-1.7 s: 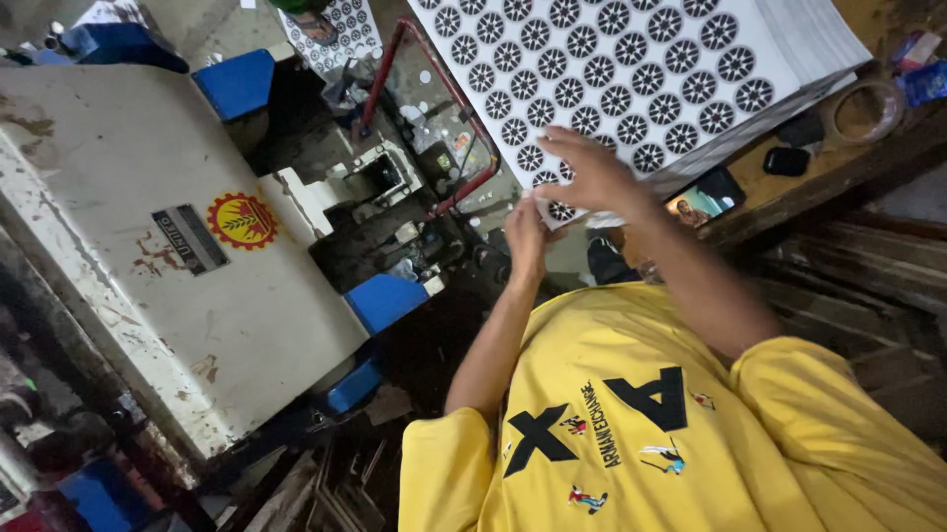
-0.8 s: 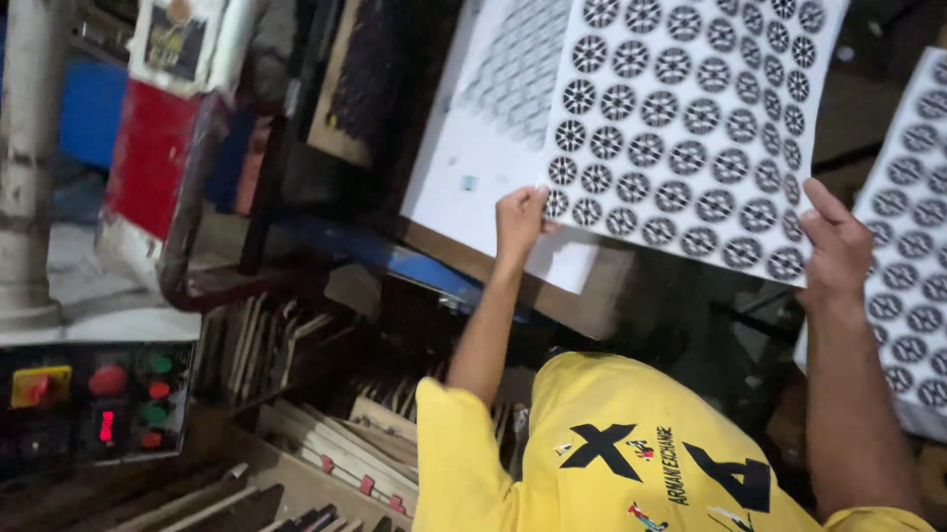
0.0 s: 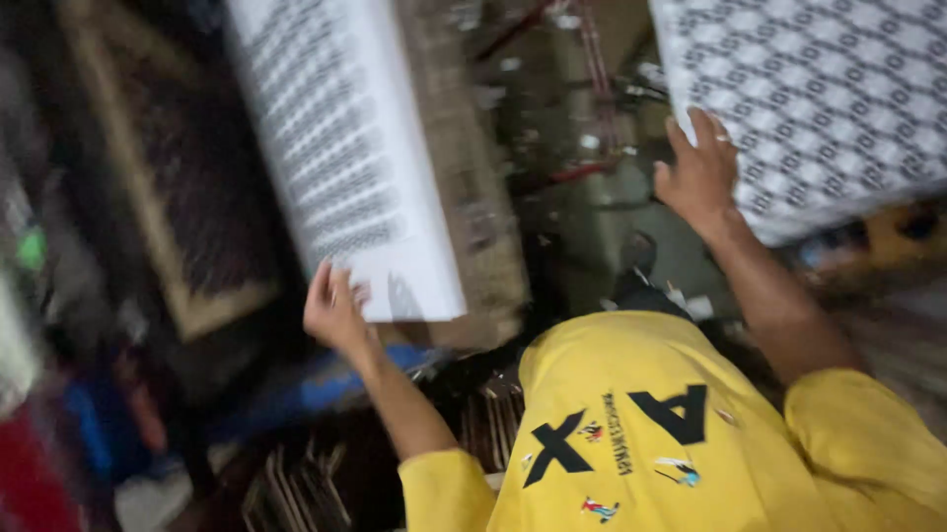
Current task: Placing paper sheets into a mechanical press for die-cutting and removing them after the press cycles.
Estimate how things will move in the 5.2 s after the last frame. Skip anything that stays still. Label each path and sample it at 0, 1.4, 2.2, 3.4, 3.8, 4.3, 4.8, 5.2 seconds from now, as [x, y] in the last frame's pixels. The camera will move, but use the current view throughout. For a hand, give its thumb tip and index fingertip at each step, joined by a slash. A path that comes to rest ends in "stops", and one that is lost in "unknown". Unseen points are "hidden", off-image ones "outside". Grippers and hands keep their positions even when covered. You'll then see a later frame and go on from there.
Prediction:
wheel-printed paper sheet: [814, 96] [702, 108] [379, 131] hidden hidden hidden hidden hidden
wheel-printed paper sheet: hidden [769, 111] [769, 111] [754, 42] [714, 39] [444, 78] [360, 141] hidden
left hand: [341, 272]/[331, 263] [571, 213]/[571, 206] [354, 229]/[358, 240] [705, 178]/[706, 175] [677, 169]/[674, 143] [385, 201]/[385, 207] [339, 248]/[328, 253] [577, 244]/[576, 234]
right hand: [664, 158]/[672, 124] [762, 160]/[733, 130] [501, 159]/[491, 131] [795, 162]/[811, 115] [824, 157]/[807, 128] [543, 132]/[537, 93] [540, 173]/[529, 154] [653, 202]/[681, 150]

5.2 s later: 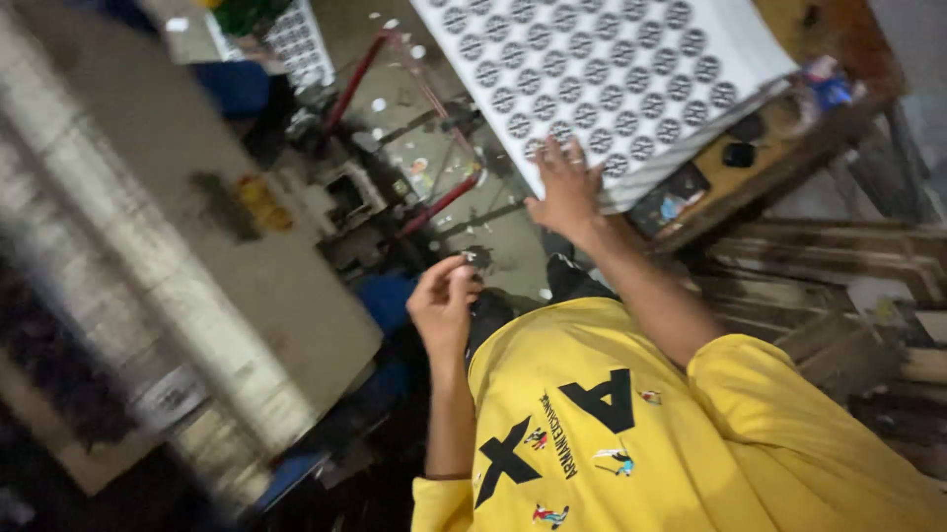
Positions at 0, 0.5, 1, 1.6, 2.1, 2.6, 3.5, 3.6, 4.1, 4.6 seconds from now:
wheel-printed paper sheet: [592, 66] [580, 53] [567, 77] [276, 169] [212, 220] hidden hidden hidden hidden hidden
wheel-printed paper sheet: hidden hidden [644, 54] [644, 54] [644, 54] [644, 54] [571, 28] [559, 39] [292, 140] [232, 208]
left hand: [463, 268]/[461, 258] [523, 199]/[537, 210] [510, 173]/[505, 153] [284, 279]/[286, 285] [245, 317]/[245, 317] [453, 269]/[473, 266] [545, 155]/[555, 159] [513, 171]/[521, 160] [284, 277]/[288, 284] [247, 344]/[239, 340]
right hand: [531, 202]/[537, 150] [542, 192]/[542, 157] [673, 118]/[664, 95] [392, 164]/[381, 139] [412, 191]/[393, 175] [543, 189]/[545, 131] [706, 78]/[727, 40] [686, 87]/[699, 58] [386, 158]/[375, 129] [404, 194]/[386, 184]

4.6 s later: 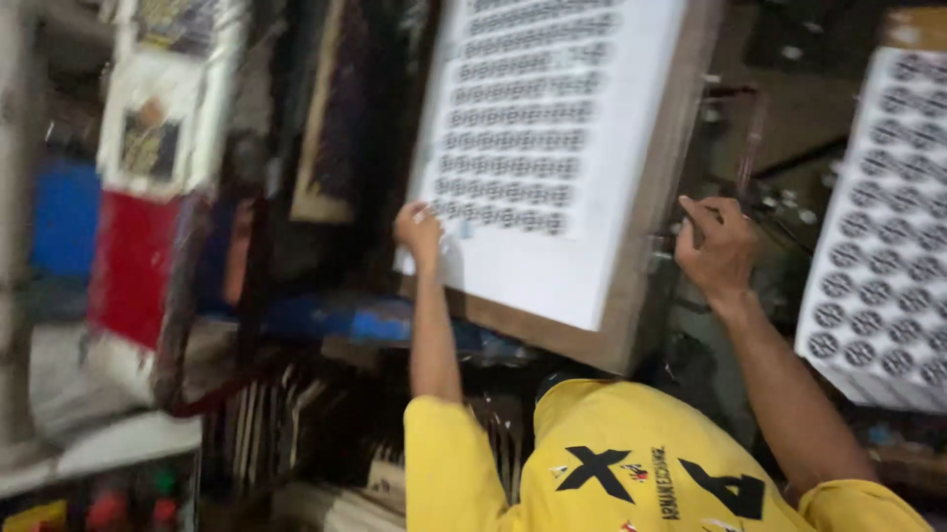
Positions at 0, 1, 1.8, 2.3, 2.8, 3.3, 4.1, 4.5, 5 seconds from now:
wheel-printed paper sheet: [895, 214] [919, 240] [661, 133] [568, 138] hidden hidden hidden hidden hidden
wheel-printed paper sheet: hidden hidden [890, 270] [890, 270] [890, 270] [890, 270] [736, 203] [596, 135] [505, 108]
left hand: [428, 214]/[426, 206] [788, 310]/[788, 309] [526, 224]/[533, 229] [460, 209]/[462, 217] [604, 292]/[605, 282] [751, 313]/[748, 307] [651, 259]/[649, 261] [490, 190]/[484, 197] [436, 213]/[430, 203]
right hand: [691, 222]/[686, 202] [859, 326]/[896, 288] [778, 219]/[776, 195] [648, 206]/[643, 197] [783, 309]/[826, 277] [765, 323]/[801, 284] [832, 293]/[825, 261] [673, 195]/[687, 162] [730, 239]/[737, 215]

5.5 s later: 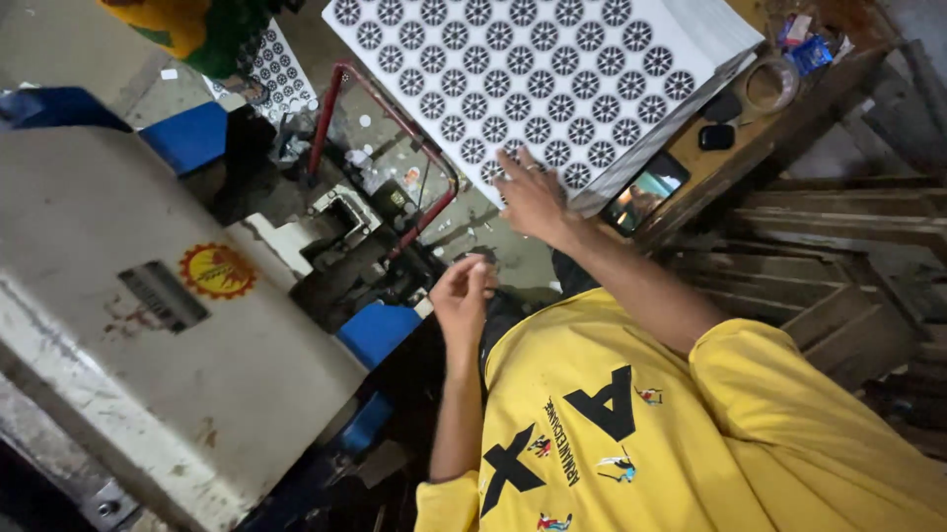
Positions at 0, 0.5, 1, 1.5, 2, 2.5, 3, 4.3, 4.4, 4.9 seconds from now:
wheel-printed paper sheet: [518, 66] [507, 82] [390, 188] [253, 241] [178, 289] hidden hidden hidden hidden hidden
wheel-printed paper sheet: hidden hidden [519, 96] [519, 96] [519, 96] [519, 96] [501, 75] [269, 246] [226, 271] hidden
left hand: [478, 267]/[480, 259] [499, 200]/[506, 194] [367, 295]/[376, 288] [271, 319]/[275, 322] [235, 393]/[231, 390] [487, 266]/[490, 260] [500, 196]/[509, 193] [274, 361]/[268, 371] [251, 379]/[246, 377] [434, 279]/[437, 269]
right hand: [510, 215]/[497, 176] [548, 152]/[545, 119] [523, 155]/[496, 137] [348, 223]/[333, 193] [412, 206]/[397, 195] [508, 211]/[494, 179] [557, 144]/[558, 125] [358, 246]/[334, 232] [396, 216]/[377, 207] [500, 217]/[487, 179]

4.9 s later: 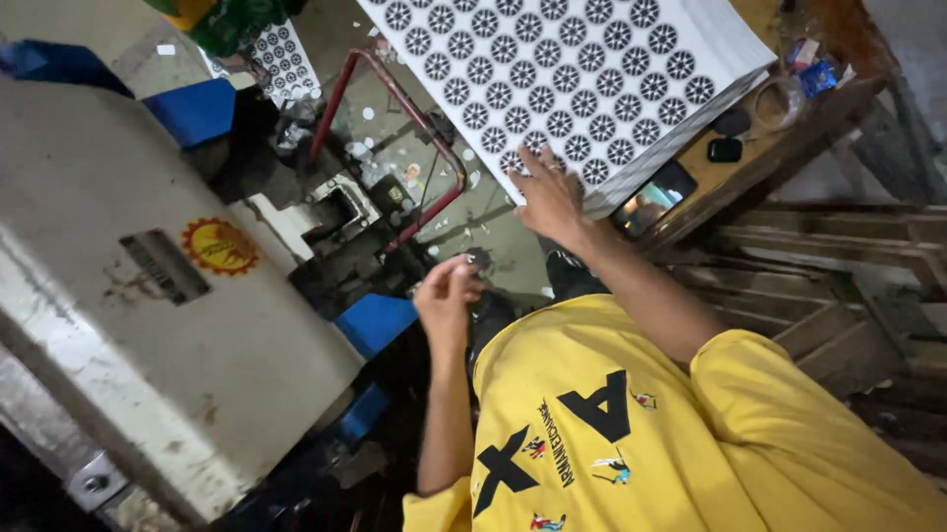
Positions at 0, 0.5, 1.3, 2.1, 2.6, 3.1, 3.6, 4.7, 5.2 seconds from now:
wheel-printed paper sheet: [540, 66] [522, 79] [306, 197] [129, 298] hidden hidden hidden hidden hidden
wheel-printed paper sheet: hidden hidden [554, 84] [554, 84] [554, 84] [537, 81] [435, 142] hidden hidden
left hand: [455, 269]/[457, 260] [496, 200]/[516, 208] [295, 316]/[309, 313] [458, 345]/[448, 314] [531, 250]/[509, 210] [500, 207]/[516, 204] [391, 257]/[402, 253] [300, 394]/[310, 382] [520, 232]/[525, 229]
right hand: [522, 211]/[511, 171] [536, 180]/[537, 167] [434, 168]/[414, 147] [351, 233]/[338, 222] [508, 201]/[502, 157] [525, 190]/[522, 149] [560, 135]/[540, 112] [512, 191]/[523, 143] [519, 195]/[520, 197]

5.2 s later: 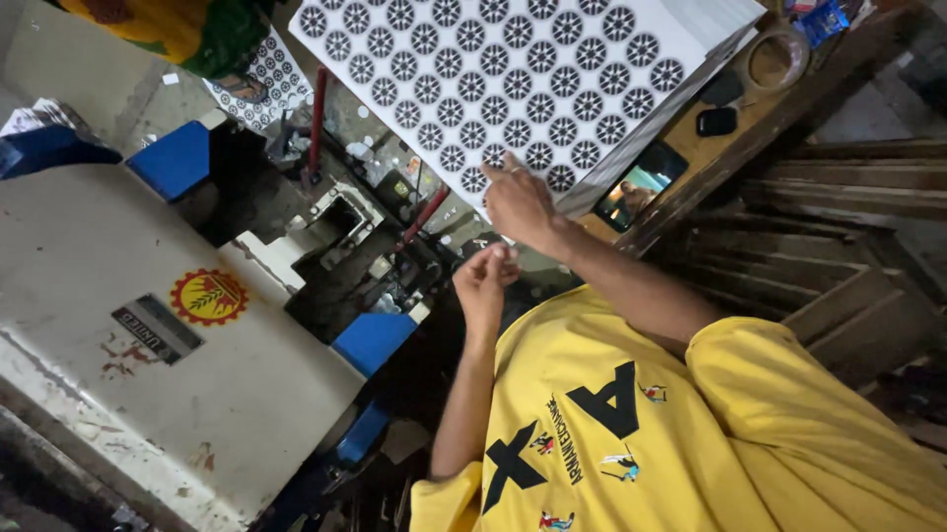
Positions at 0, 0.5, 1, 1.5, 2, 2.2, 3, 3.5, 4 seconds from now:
wheel-printed paper sheet: [496, 74] [476, 113] [287, 226] [289, 240] hidden hidden hidden hidden hidden
wheel-printed paper sheet: hidden [351, 280] [351, 280] [351, 280] [351, 280] [351, 280] [428, 160] [230, 307] [245, 294]
left hand: [500, 251]/[506, 246] [428, 237]/[428, 217] [295, 354]/[308, 344] [297, 340]/[307, 349] [296, 422]/[295, 409] [430, 305]/[430, 292] [428, 244]/[431, 227] [296, 344]/[312, 338] [292, 348]/[303, 353]
right hand: [499, 208]/[501, 209] [643, 97]/[654, 56] [399, 180]/[387, 161] [340, 266]/[313, 247] [481, 223]/[479, 170] [484, 242]/[472, 196] [620, 116]/[621, 75] [388, 189]/[372, 169] [339, 273]/[322, 264]

